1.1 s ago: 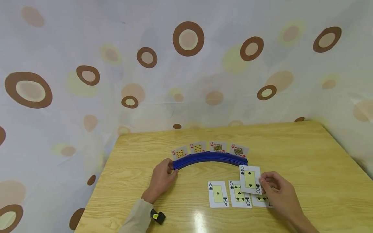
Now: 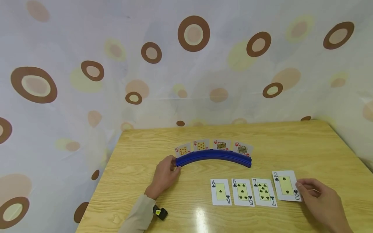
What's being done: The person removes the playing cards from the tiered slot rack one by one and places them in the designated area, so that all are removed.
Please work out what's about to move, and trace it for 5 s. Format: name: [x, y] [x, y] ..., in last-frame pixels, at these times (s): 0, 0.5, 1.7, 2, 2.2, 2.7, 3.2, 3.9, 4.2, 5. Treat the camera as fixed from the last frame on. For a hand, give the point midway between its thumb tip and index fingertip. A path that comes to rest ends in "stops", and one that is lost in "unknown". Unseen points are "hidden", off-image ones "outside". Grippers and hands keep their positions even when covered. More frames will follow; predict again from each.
two of spades playing card: [286, 185] [289, 195] [285, 198] stops
queen of hearts playing card: [243, 150] [243, 150] [243, 150] [243, 150] [242, 150] [242, 154] [234, 179] [226, 209] [226, 217] [226, 222]
right hand: [297, 178] [301, 188] [264, 159] [254, 150] [252, 150] [253, 153] [246, 176] [237, 201] [236, 205] [235, 205]

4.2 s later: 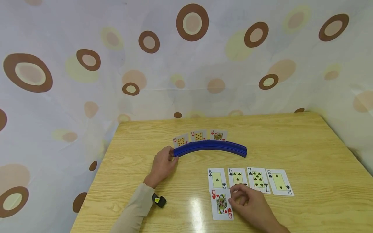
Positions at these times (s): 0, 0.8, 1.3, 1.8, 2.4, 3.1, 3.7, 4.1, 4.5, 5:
jack of hearts playing card: [219, 136] [219, 136] [219, 136] [219, 136] [219, 136] [219, 136] [223, 133] [228, 138] [232, 147] [239, 166]
right hand: [231, 193] [231, 193] [234, 178] [233, 153] [228, 137] [229, 137] [231, 135] [238, 139] [243, 149] [249, 166]

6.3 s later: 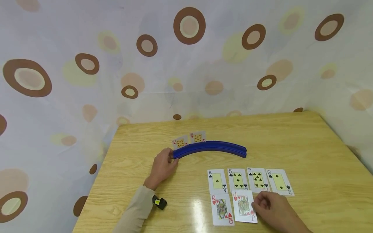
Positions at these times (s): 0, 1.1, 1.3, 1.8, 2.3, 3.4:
right hand: [254, 200] [242, 188] [240, 180] [232, 157] [219, 140] [209, 137]

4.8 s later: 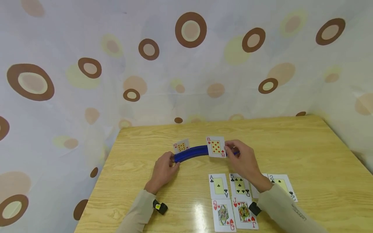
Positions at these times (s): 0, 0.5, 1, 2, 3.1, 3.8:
eight of diamonds playing card: [216, 147] [231, 157] [242, 170] [255, 193] [267, 210] [263, 213]
right hand: [227, 145] [242, 155] [254, 167] [266, 188] [278, 203] [258, 189]

